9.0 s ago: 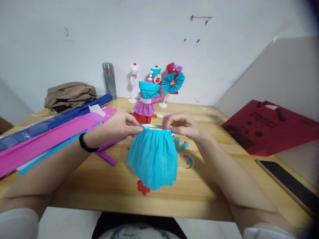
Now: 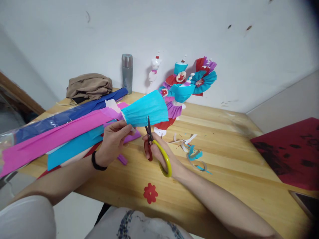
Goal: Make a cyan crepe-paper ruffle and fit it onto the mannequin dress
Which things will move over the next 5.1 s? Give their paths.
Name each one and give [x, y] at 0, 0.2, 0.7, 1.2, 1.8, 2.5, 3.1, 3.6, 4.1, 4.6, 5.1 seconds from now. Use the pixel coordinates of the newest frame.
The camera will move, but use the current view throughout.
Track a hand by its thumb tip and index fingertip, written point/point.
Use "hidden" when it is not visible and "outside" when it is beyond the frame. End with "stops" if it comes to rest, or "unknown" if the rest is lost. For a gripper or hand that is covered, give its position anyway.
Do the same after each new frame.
cyan crepe-paper ruffle: [146, 111] [145, 111] [146, 112] [146, 112] [146, 114] [146, 115] [146, 114] [145, 115] [145, 116] [144, 116] [147, 118]
left hand: [133, 125]/[133, 128] [133, 126]/[133, 129] [133, 126]/[133, 130] [133, 127]/[132, 130] [134, 128]/[133, 130] [133, 128]/[133, 131] [133, 128]/[133, 131] [134, 129]/[133, 131] [134, 129]/[133, 132] [133, 129]/[132, 131] [135, 132]/[134, 133]
right hand: [149, 144]/[142, 141] [150, 143]/[144, 142] [150, 143]/[145, 143] [151, 142]/[146, 143] [151, 143]/[145, 143] [149, 145]/[145, 144] [149, 143]/[145, 144] [147, 143]/[147, 146] [145, 144]/[149, 147] [147, 146]/[148, 148] [151, 145]/[147, 146]

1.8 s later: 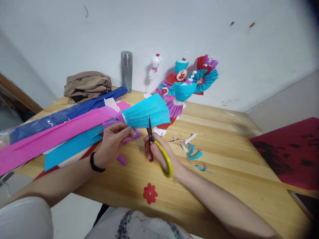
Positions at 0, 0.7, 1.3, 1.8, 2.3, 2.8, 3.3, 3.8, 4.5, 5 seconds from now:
cyan crepe-paper ruffle: [146, 113] [146, 114] [146, 114] [145, 114] [145, 115] [144, 115] [147, 118] [149, 120] stops
left hand: [133, 127]/[133, 130] [133, 128]/[132, 130] [133, 128]/[132, 131] [133, 128]/[132, 130] [134, 128]/[132, 132] [133, 129]/[132, 131] [135, 132]/[134, 133] [136, 133]/[135, 134] [136, 135]/[135, 136] [136, 135]/[135, 137]
right hand: [151, 144]/[145, 143] [149, 145]/[144, 144] [149, 143]/[145, 144] [146, 143]/[147, 146] [145, 144]/[148, 147] [147, 146]/[148, 148] [151, 145]/[147, 146] stops

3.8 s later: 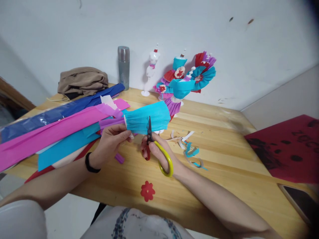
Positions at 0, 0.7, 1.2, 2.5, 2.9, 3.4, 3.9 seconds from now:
cyan crepe-paper ruffle: [147, 118] [147, 119] [147, 120] [145, 120] [146, 120] [143, 120] [142, 124]
left hand: [133, 132]/[133, 132] [133, 133]/[132, 135] [133, 133]/[133, 135] [133, 133]/[131, 136] [133, 133]/[132, 135] [135, 138]/[135, 128] [119, 120]/[132, 129]
right hand: [149, 144]/[143, 143] [149, 142]/[144, 144] [148, 143]/[144, 144] [145, 142]/[147, 145] [144, 142]/[147, 145] [144, 143]/[147, 146] [142, 146]/[146, 148]

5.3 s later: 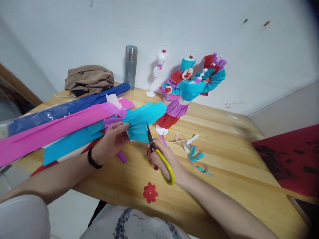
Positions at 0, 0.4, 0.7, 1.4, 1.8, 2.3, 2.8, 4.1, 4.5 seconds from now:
cyan crepe-paper ruffle: [143, 120] [147, 121] [152, 120] [158, 118] [157, 118] [157, 118] [156, 117] hidden [156, 113]
scissors with yellow and red handles: [157, 153] [161, 153] [164, 155] [169, 152] [169, 152] [169, 151] [169, 152] [166, 154] [167, 154]
left hand: [132, 124]/[130, 129] [134, 128]/[129, 134] [138, 131]/[131, 137] [143, 127]/[136, 136] stops
right hand: [147, 156]/[147, 152] [157, 155]/[149, 151] [161, 156]/[152, 152] [167, 150]/[157, 150] [165, 151]/[156, 149] [162, 148]/[158, 151] [158, 147]/[159, 152] [161, 153]/[152, 151] [162, 153]/[152, 150]

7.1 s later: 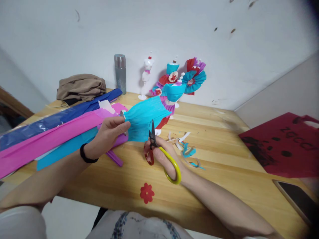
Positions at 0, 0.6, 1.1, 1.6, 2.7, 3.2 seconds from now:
right hand: [153, 149]/[145, 149] [153, 148]/[146, 147] [153, 147]/[149, 148] [154, 148]/[150, 149] [153, 147]/[151, 151] [150, 147]/[152, 153]

